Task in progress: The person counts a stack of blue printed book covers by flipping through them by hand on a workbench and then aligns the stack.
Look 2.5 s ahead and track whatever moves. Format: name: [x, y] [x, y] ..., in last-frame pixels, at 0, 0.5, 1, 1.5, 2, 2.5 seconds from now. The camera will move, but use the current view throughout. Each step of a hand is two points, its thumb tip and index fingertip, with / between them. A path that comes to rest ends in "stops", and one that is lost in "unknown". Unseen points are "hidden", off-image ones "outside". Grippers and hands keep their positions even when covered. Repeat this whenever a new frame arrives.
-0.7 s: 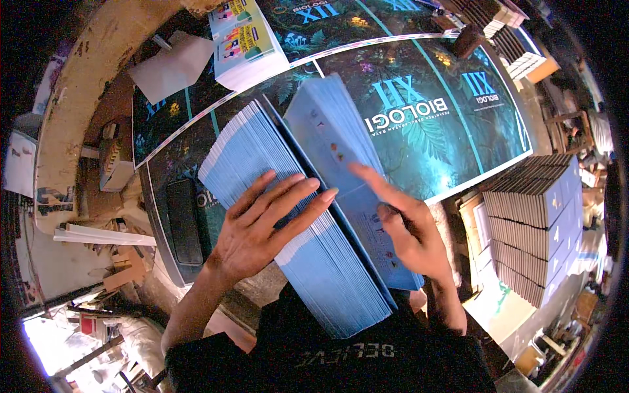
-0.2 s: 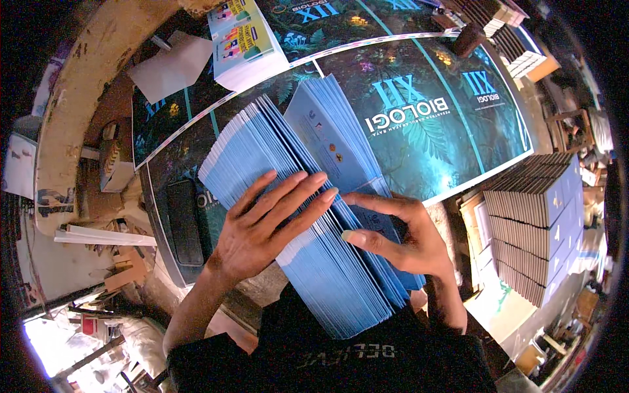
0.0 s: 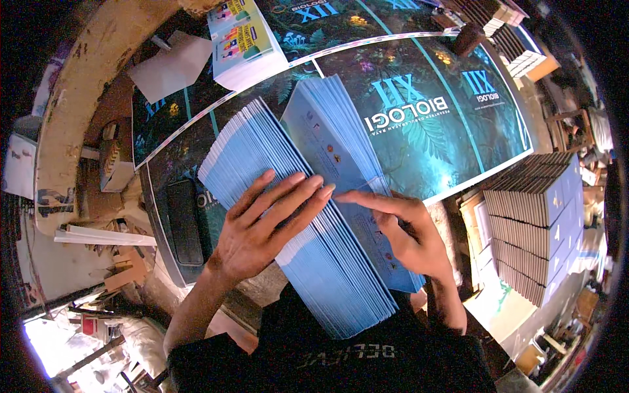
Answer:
left hand: [298, 223]/[322, 195] [295, 221]/[320, 194] [298, 220]/[322, 192] [295, 217]/[315, 191] [293, 216]/[313, 192] [291, 218]/[308, 194]
right hand: [374, 215]/[355, 189] [353, 233]/[349, 196] [343, 250]/[344, 204] [346, 247]/[339, 206] [352, 248]/[346, 214] [359, 233]/[345, 204]

